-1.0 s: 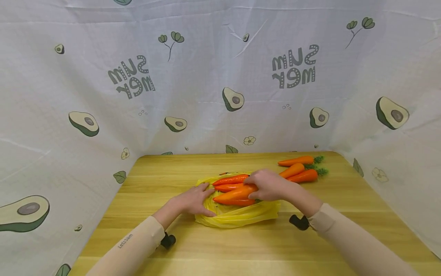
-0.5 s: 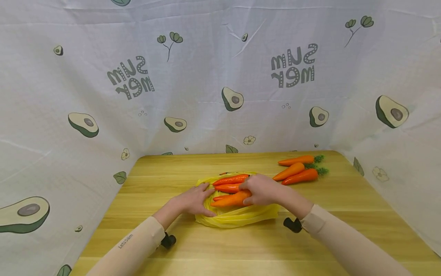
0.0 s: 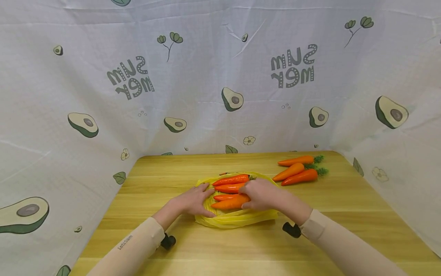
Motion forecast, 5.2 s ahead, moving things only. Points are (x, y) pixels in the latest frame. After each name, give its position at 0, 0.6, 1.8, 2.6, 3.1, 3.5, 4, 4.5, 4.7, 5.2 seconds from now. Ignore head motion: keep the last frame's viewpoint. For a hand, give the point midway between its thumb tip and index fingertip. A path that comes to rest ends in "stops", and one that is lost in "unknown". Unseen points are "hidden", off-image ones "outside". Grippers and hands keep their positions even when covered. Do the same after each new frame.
right hand: (250, 204) (251, 207) (257, 209) (260, 211) (258, 205) (262, 192) (281, 176) (294, 171) (296, 171) (305, 171)

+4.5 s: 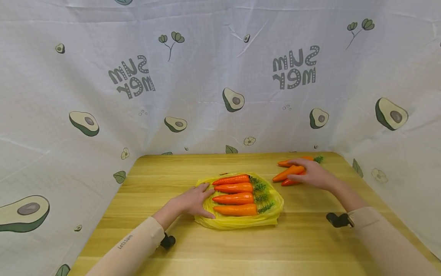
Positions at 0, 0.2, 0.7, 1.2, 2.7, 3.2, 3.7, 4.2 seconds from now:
right hand: (295, 171) (296, 172) (306, 173) (313, 174) (319, 181) (321, 181) (318, 180) (310, 177)

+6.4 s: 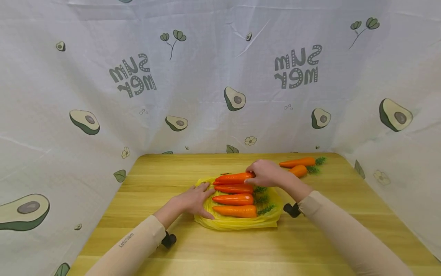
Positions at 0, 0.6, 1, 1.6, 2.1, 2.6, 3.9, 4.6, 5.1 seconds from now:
right hand: (257, 183) (251, 183) (252, 183) (254, 181) (253, 180) (252, 177) (297, 164) (303, 167) (304, 172)

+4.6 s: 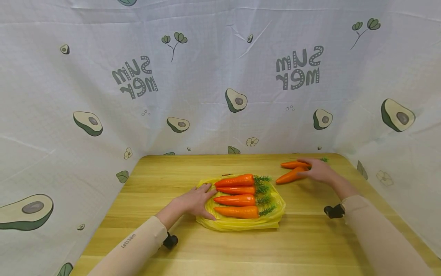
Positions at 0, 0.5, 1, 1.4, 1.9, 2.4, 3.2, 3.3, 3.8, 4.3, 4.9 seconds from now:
orange toy carrot: (291, 176) (293, 175) (293, 175) (293, 175) (293, 176) (294, 176) (295, 169) (294, 168) (287, 166) (275, 168) (259, 175)
right hand: (304, 168) (306, 173) (305, 173) (305, 174) (304, 174) (306, 174) (312, 170) (311, 169) (305, 167) (293, 171) (277, 175)

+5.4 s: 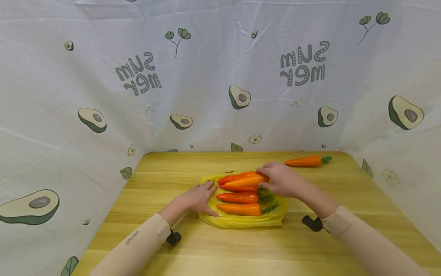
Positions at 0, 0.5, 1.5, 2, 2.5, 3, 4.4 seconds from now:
orange toy carrot: (247, 182) (241, 187) stops
right hand: (266, 181) (259, 186) (257, 188) (258, 187) (258, 183) (278, 166) (312, 160)

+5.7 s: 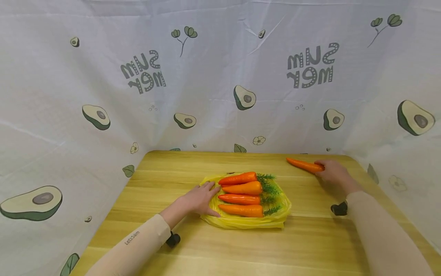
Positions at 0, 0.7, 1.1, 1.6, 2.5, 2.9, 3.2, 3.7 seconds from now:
orange toy carrot: (307, 166) (307, 167) (307, 165) (303, 165) (289, 164) (280, 168) (270, 178) (255, 187)
right hand: (326, 169) (327, 170) (327, 168) (322, 167) (310, 166) (300, 171) (290, 179) (275, 188)

